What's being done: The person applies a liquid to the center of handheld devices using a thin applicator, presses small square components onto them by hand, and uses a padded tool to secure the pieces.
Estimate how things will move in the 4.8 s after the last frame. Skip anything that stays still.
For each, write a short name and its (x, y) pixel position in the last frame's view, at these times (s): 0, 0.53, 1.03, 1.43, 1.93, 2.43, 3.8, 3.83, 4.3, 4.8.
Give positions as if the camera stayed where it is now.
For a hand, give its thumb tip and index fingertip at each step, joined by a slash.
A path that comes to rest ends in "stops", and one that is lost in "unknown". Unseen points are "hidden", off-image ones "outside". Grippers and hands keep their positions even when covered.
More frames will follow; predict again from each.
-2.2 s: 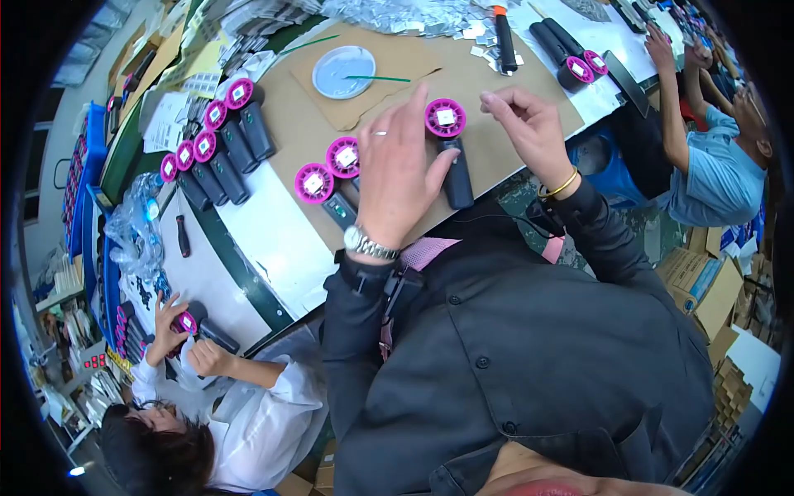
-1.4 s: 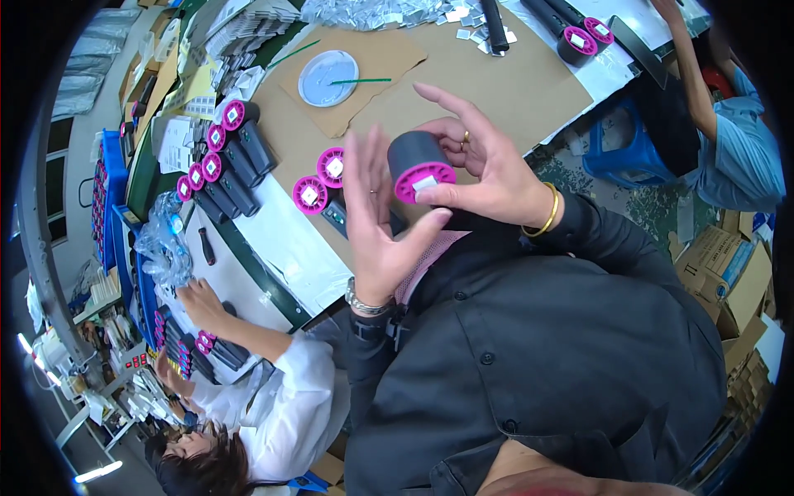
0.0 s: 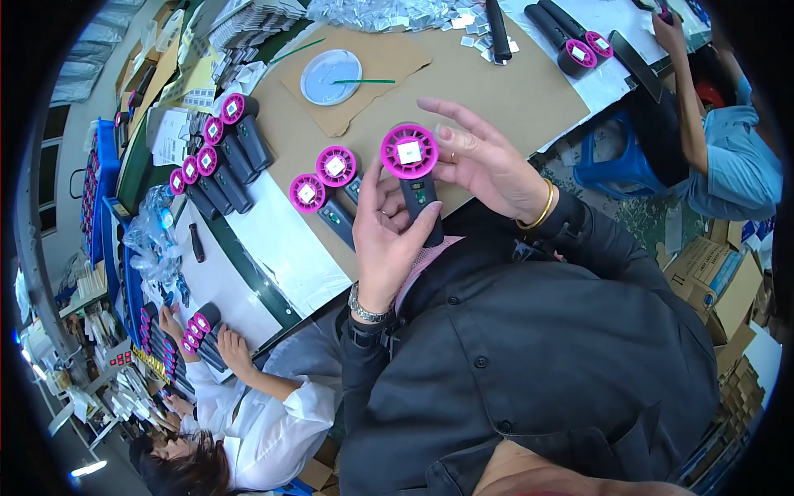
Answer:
black handheld fan with pink head: (417, 180) (282, 256) (291, 244) (278, 239) stops
thin green applicator stick: (365, 82) (365, 82) (362, 81) (359, 61) (362, 72) (363, 59) (379, 145) (379, 145) (373, 164) (371, 164)
left hand: (434, 206)/(370, 152) (308, 249)/(261, 253) (318, 231)/(268, 240) (309, 237)/(262, 242) (341, 199)/(307, 179) (360, 184)/(319, 153) (356, 188)/(312, 154) stops
right hand: (443, 127)/(415, 104) (405, 122)/(395, 91) (382, 88)/(371, 70) (373, 55)/(378, 48) (368, 67)/(377, 66) (381, 58)/(383, 61) (402, 136)/(399, 132) (403, 138)/(399, 133) (427, 164)/(396, 162) (421, 162)/(398, 158)

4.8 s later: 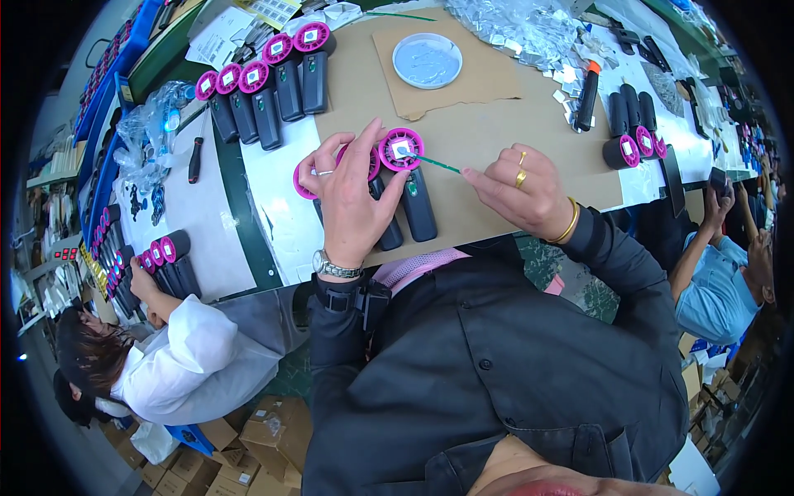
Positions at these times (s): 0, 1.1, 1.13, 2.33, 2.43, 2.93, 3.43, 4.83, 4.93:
thin green applicator stick: (439, 164) (447, 109) (450, 100) (452, 55) (463, 61) (472, 41) (423, 110) (408, 141) (427, 102)
right hand: (483, 183)/(469, 171) (486, 121)/(475, 121) (489, 111)/(478, 113) (477, 59)/(466, 64) (482, 65)/(476, 69) (505, 49)/(494, 52) (473, 113)/(457, 113) (450, 140)/(441, 142) (462, 111)/(453, 116)

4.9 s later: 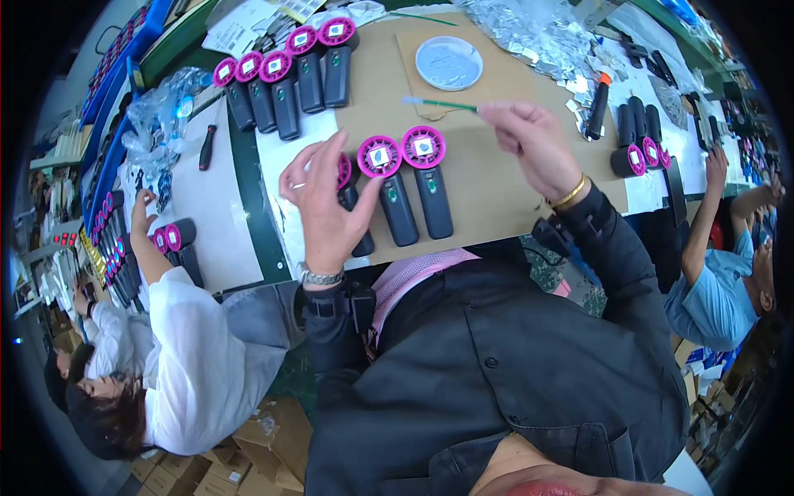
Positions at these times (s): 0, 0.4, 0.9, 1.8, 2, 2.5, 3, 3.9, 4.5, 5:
thin green applicator stick: (447, 104) (475, 62) (460, 72) (490, 45) (483, 63) (489, 70) (449, 56) (369, 172) (408, 111) (481, 83)
left hand: (372, 184)/(344, 134) (340, 194)/(314, 150) (338, 192)/(312, 150) (345, 186)/(314, 142) stops
right hand: (480, 114)/(471, 119) (489, 67)/(493, 65) (480, 73)/(477, 72) (527, 55)/(514, 56) (506, 63)/(503, 69) (508, 72)/(510, 77) (493, 64)/(481, 69) (424, 194)/(388, 185) (442, 122)/(432, 118) (494, 90)/(493, 63)

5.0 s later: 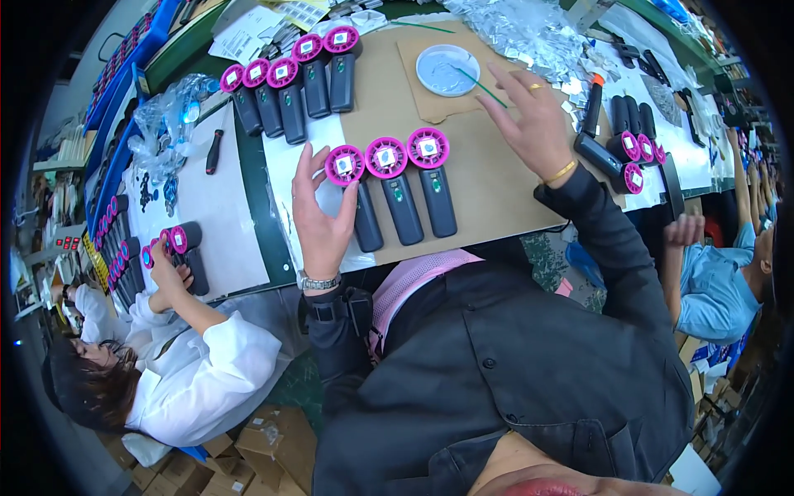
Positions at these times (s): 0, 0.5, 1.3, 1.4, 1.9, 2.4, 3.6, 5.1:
black handheld fan with pink head: (355, 193) (355, 193) (279, 224) (257, 227) (229, 225) hidden (233, 234) (233, 234)
black handheld fan with pink head: (395, 187) (395, 187) (307, 211) (283, 215) (253, 218) hidden (254, 223) (254, 223)
black handheld fan with pink head: (433, 180) (433, 180) (332, 189) (304, 194) (281, 202) hidden (278, 206) (278, 206)
white tissue: hidden hidden hidden hidden (378, 17) hidden (421, 226) (494, 185)
left hand: (355, 185)/(310, 144) (398, 225)/(335, 190) (356, 249)/(320, 214) (325, 249)/(291, 218) (271, 218)/(235, 199) (316, 33)/(294, 44) (427, 235)/(420, 212) (356, 206)/(309, 183)
right hand: (493, 92)/(492, 66) (455, 212)/(453, 183) (355, 232)/(340, 212) (327, 231)/(311, 214) (349, 249)/(329, 227) (456, 169)/(449, 156) (428, 215)/(415, 212) (485, 109)/(498, 101)

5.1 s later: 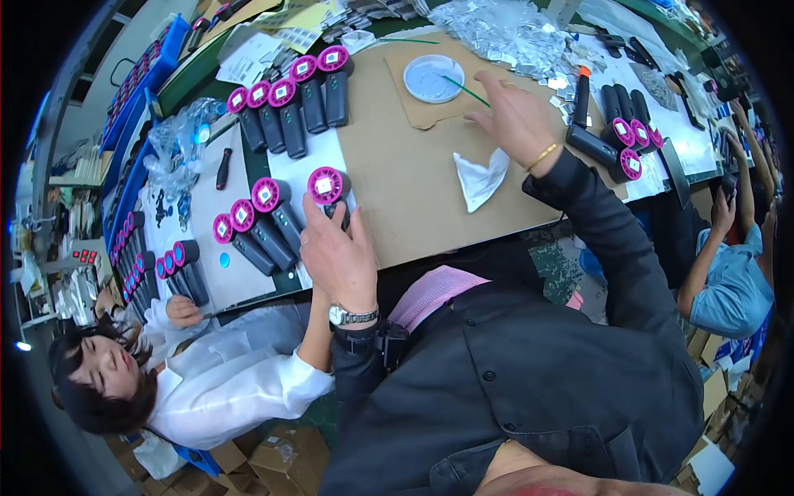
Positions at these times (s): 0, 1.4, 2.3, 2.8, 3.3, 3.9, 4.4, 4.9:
thin green applicator stick: (465, 89) (465, 72) (472, 85) (442, 57) (363, 179) (363, 179) (361, 174) (361, 155)
left hand: (355, 213)/(310, 192) (364, 192)/(304, 172) (423, 212)/(419, 202) (440, 217)/(435, 212) (456, 248)/(443, 242) (452, 250)/(438, 245) stops
right hand: (475, 112)/(487, 103) (482, 74)/(483, 82) (490, 86)/(498, 91) (485, 66)/(480, 71) (414, 187)/(390, 178) (423, 195)/(387, 187) (408, 184)/(387, 174) (395, 159)/(391, 149)

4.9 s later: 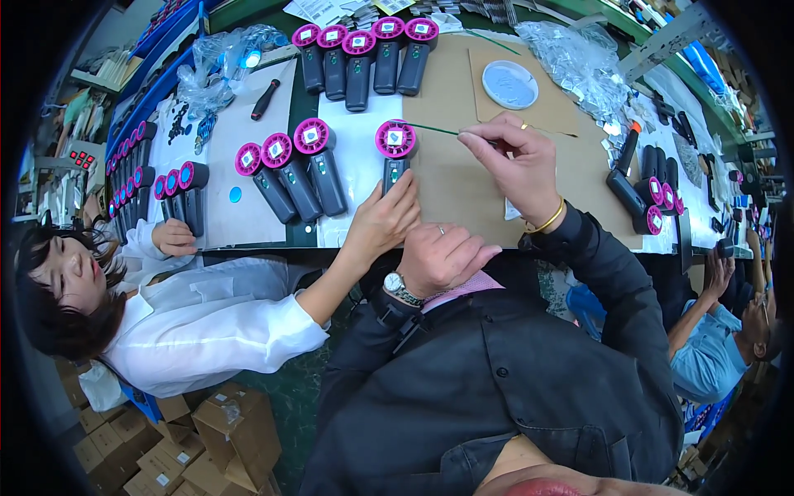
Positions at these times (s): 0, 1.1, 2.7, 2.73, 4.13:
thin green applicator stick: (433, 129) (534, 109) stops
white tissue: (511, 208) (496, 202) (418, 162) (418, 184) (463, 230)
left hand: (487, 248)/(474, 244) (490, 210)/(492, 191) (415, 232)/(411, 234) (415, 232)/(410, 234) (461, 216)/(462, 200)
right hand: (465, 144)/(464, 134) (507, 205)/(501, 186) (440, 181)/(419, 162) (438, 199)/(418, 179) (457, 223)/(452, 210)

